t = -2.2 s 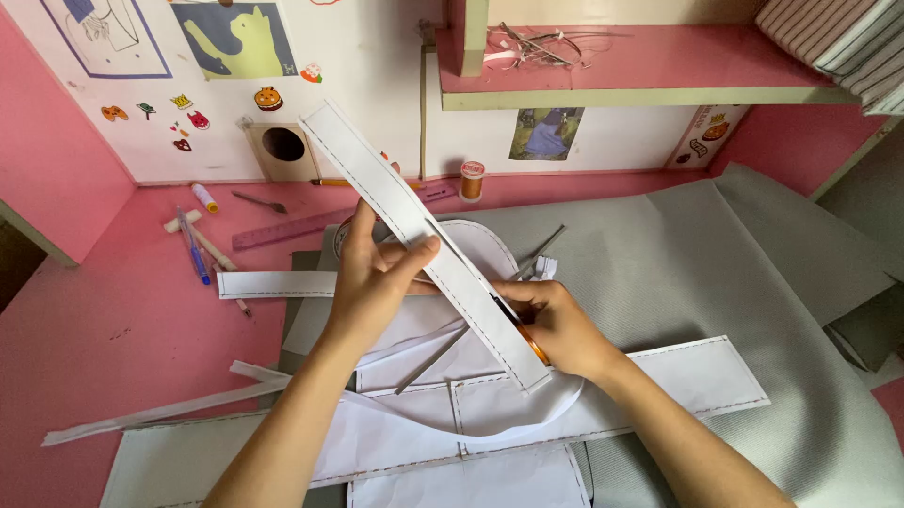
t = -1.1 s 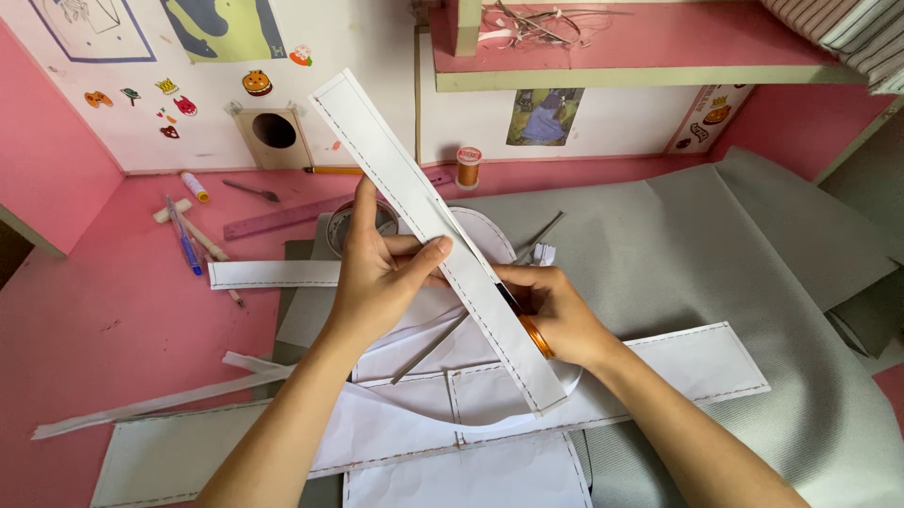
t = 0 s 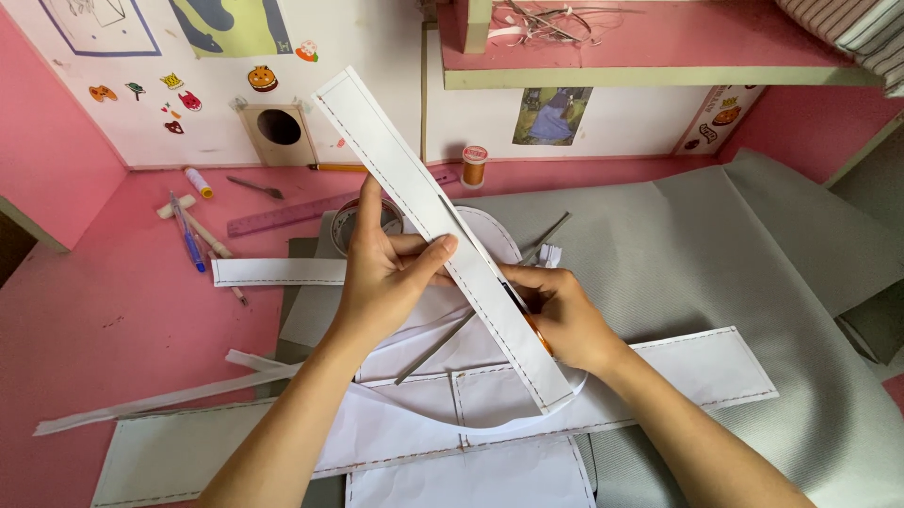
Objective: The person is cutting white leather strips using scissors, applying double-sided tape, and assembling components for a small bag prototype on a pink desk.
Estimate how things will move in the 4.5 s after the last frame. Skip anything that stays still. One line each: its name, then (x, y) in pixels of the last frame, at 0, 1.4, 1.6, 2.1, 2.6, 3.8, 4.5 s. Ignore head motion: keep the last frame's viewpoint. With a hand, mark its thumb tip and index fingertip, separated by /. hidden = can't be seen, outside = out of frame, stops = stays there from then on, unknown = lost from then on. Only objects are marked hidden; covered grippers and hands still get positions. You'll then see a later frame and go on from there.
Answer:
wide white leather strip with dashed edge: (442, 241) (470, 267) (468, 268) (464, 270) (468, 275) (487, 295) (481, 292)
left hand: (454, 240)/(388, 165) (457, 246)/(399, 173) (456, 247)/(397, 173) (438, 230)/(380, 165) (441, 229)/(388, 170) (457, 246)/(409, 192) (439, 226)/(404, 187)

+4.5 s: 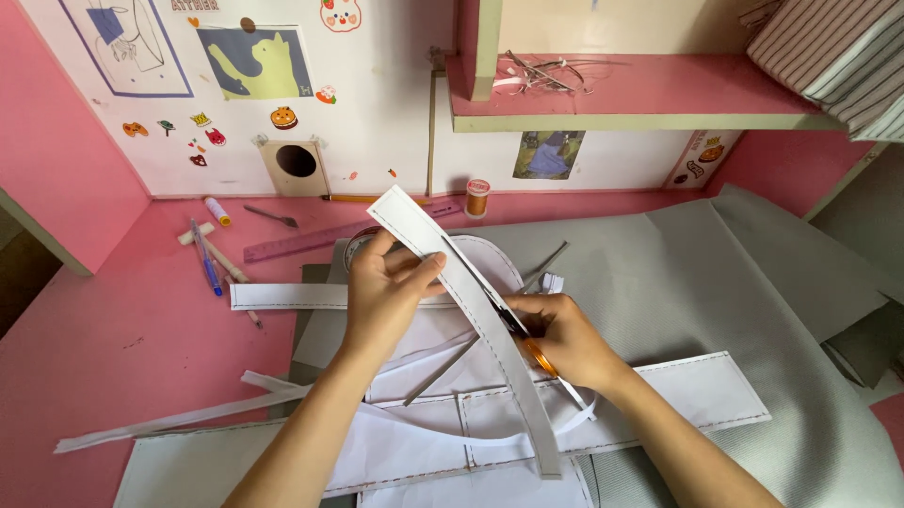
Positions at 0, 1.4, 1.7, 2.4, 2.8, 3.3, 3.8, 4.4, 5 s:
wide white leather strip with dashed edge: (486, 319) (509, 349) (502, 349) (494, 346) (492, 346) (492, 345) (507, 358) stops
left hand: (448, 257)/(415, 221) (470, 276)/(431, 234) (474, 275)/(441, 241) (470, 271)/(438, 245) (470, 270)/(439, 245) (458, 256)/(437, 241) (477, 270)/(457, 252) stops
right hand: (504, 347)/(475, 307) (490, 342)/(474, 307) (492, 344)/(469, 303) (489, 346)/(470, 307) (486, 342)/(469, 300) (490, 341)/(472, 301) (490, 343)/(472, 302) stops

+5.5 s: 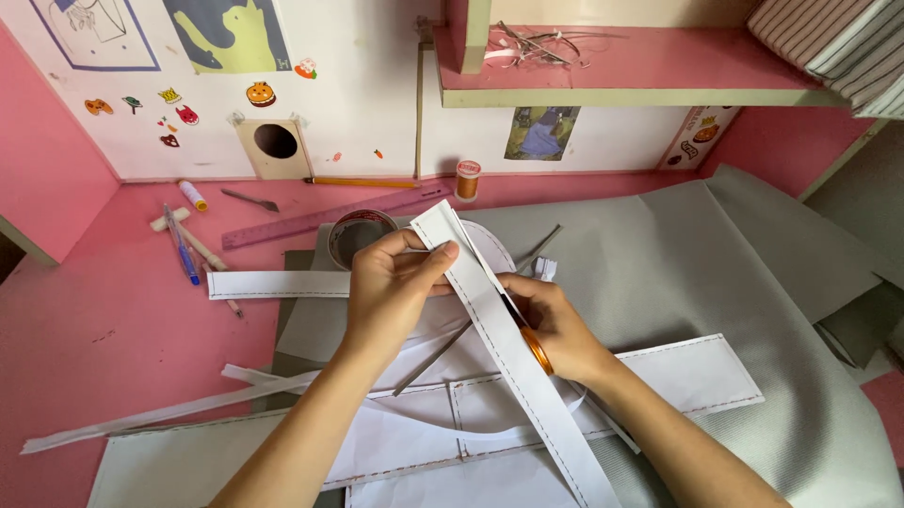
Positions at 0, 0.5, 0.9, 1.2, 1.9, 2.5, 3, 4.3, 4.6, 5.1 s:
wide white leather strip with dashed edge: (517, 358) (517, 363) (520, 366) (518, 366) (512, 370) (515, 379) (514, 377) (522, 391) (520, 386) (493, 358)
orange-handled scissors: (511, 308) (511, 307) (509, 306) (509, 307) (502, 311) (499, 305) (500, 308) (503, 304) (503, 304) (594, 235)
thin white leather trimming: (596, 408) (596, 408) (596, 408) (596, 408) (596, 408) (596, 408) (596, 408) (596, 408) (596, 408) (630, 343)
left hand: (461, 244)/(452, 254) (466, 248)/(452, 260) (466, 248)/(454, 257) (466, 247)/(457, 256) (452, 235)/(450, 244) (451, 246)/(445, 260) (450, 247)/(445, 263) (473, 258)/(466, 273) (476, 255)/(469, 270) (410, 227)/(410, 227)
right hand: (482, 329)/(470, 298) (479, 328)/(470, 291) (485, 334)/(472, 294) (485, 331)/(470, 288) (492, 331)/(467, 291) (488, 339)/(471, 304) (484, 334)/(464, 293) (487, 325)/(466, 287) (487, 324)/(467, 287) (563, 224)/(564, 221)

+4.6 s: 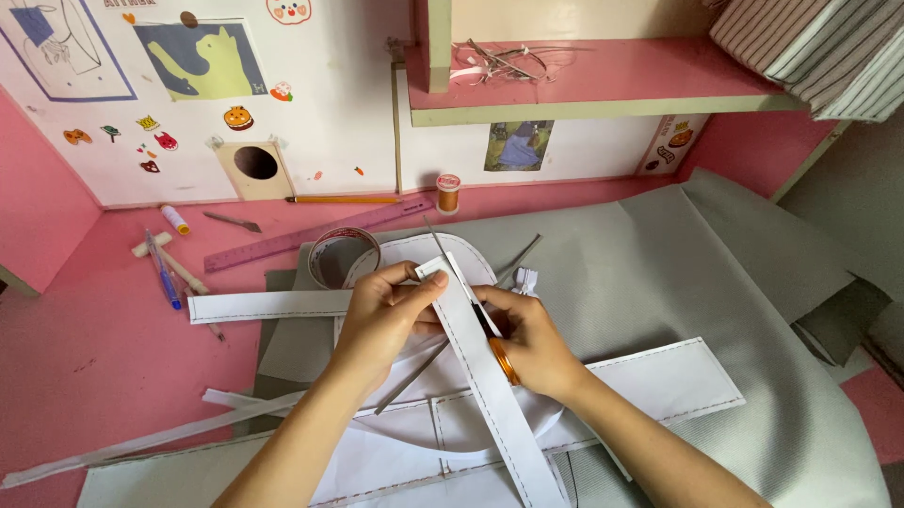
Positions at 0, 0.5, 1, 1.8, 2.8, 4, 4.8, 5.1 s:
wide white leather strip with dashed edge: (500, 399) (475, 372) (431, 382) (389, 407) (362, 406) (416, 391) (461, 388) (477, 390)
orange-handled scissors: (482, 317) (568, 245) (568, 253) (565, 243) (539, 257) (485, 310) (474, 320) (479, 320)
thin white leather trimming: (603, 443) (585, 354) (597, 324) (577, 303) (550, 328) (539, 390) (541, 417) (539, 424)
left hand: (452, 271)/(447, 286) (387, 245)/(388, 245) (354, 236)/(346, 211) (378, 283)/(395, 233) (367, 273)/(375, 220) (414, 264)/(411, 258) (426, 264)/(419, 272) (440, 275)/(435, 279)
right hand: (467, 338)/(445, 303) (536, 237)/(538, 233) (544, 261)/(588, 228) (538, 252)/(568, 232) (517, 271)/(543, 225) (465, 338)/(461, 280) (459, 351)/(438, 308) (452, 341)/(434, 303)

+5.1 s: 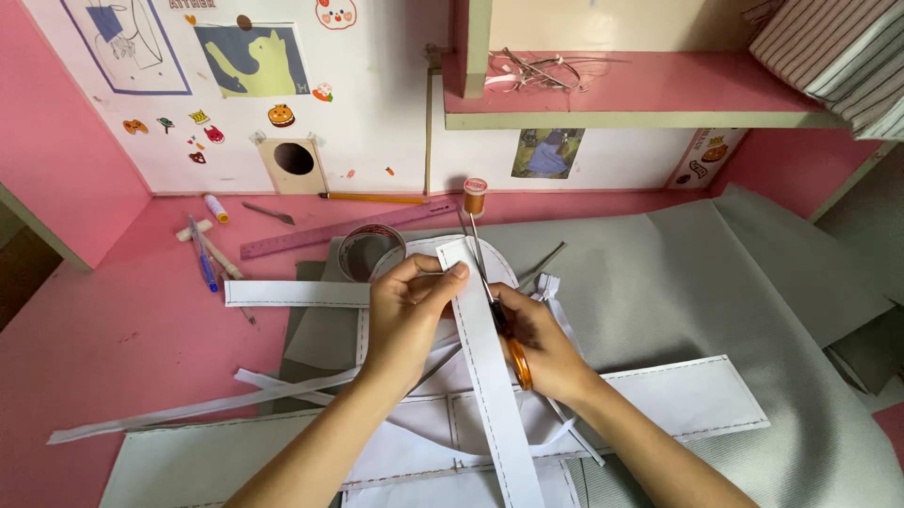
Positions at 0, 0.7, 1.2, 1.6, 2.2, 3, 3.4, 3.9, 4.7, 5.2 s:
wide white leather strip with dashed edge: (492, 385) (489, 382) (489, 385) (481, 379) (486, 382) (488, 380) (489, 380) (445, 363) (391, 381) (394, 382)
orange-handled scissors: (499, 315) (488, 319) (489, 306) (530, 291) (491, 317) (490, 315) (489, 311) (624, 248) (681, 270) (714, 276)
thin white-and-gray leather offcut: (449, 357) (449, 357) (449, 357) (449, 357) (449, 357) (449, 357) (449, 357) (449, 357) (449, 357) (496, 314)
thin white leather trimming: (552, 404) (550, 407) (555, 399) (553, 363) (544, 401) (546, 398) (546, 398) (585, 330) (594, 317) (583, 303)
left hand: (462, 271)/(457, 275) (459, 270)/(454, 276) (458, 267)/(455, 271) (452, 264)/(450, 264) (454, 268)/(452, 281) (452, 265)/(447, 280) (450, 264)/(449, 280) (394, 236)/(400, 244) (362, 231)/(309, 182) (465, 322)/(462, 324)
right hand: (471, 332)/(455, 297) (471, 338)/(455, 301) (507, 336)/(490, 296) (509, 308)/(502, 277) (467, 337)/(457, 319) (475, 336)/(460, 310) (485, 338)/(467, 310) (579, 234)/(579, 241) (620, 222)/(617, 235) (684, 227)/(616, 230)

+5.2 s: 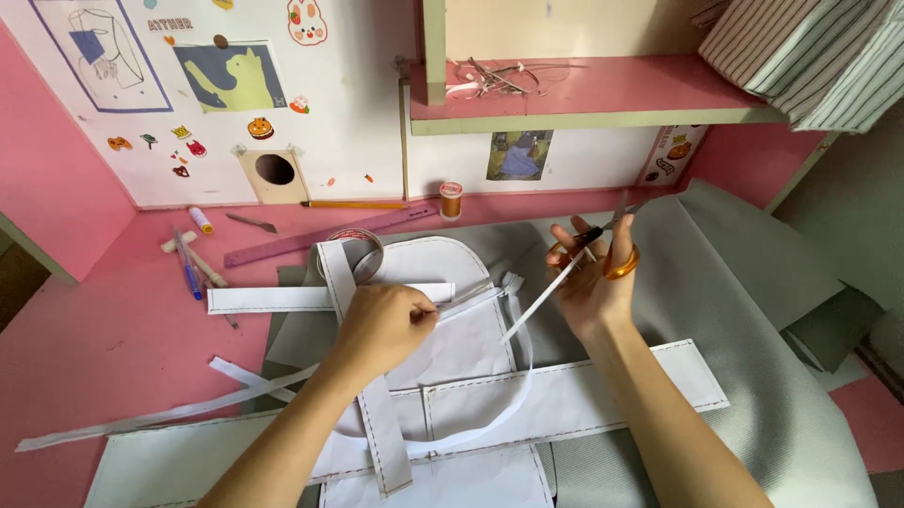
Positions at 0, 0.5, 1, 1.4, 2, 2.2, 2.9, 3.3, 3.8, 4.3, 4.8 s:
orange-handled scissors: (593, 236) (539, 232) (547, 237) (571, 259) (576, 273) stops
thin white-and-gray leather offcut: (459, 301) (483, 246) (526, 281) (457, 249) (474, 233) (498, 258) (560, 247) (542, 279) (564, 292) (620, 216) (611, 9)
thin white leather trimming: (548, 292) (503, 310) (492, 296) (442, 282) (457, 259) (476, 277) (549, 273) (532, 284) (546, 300) (565, 239) (564, 42)
left hand: (438, 314)/(436, 317) (466, 294)/(461, 259) (485, 322)/(483, 310) (450, 281)/(446, 266) (453, 288)/(449, 277) (471, 304)/(468, 292) (477, 326)/(477, 314) (446, 281)/(458, 293) (455, 293)/(459, 295) (435, 279)/(434, 269) (443, 291)/(451, 271)
right hand: (634, 216)/(577, 223) (562, 237)/(512, 222) (572, 230)/(534, 208) (562, 290)/(605, 231) (575, 290)/(601, 258) (501, 277)/(486, 295) (584, 223)/(572, 223) (652, 215)/(623, 269) (725, 225)/(649, 263) (686, 153)/(686, 206) outside

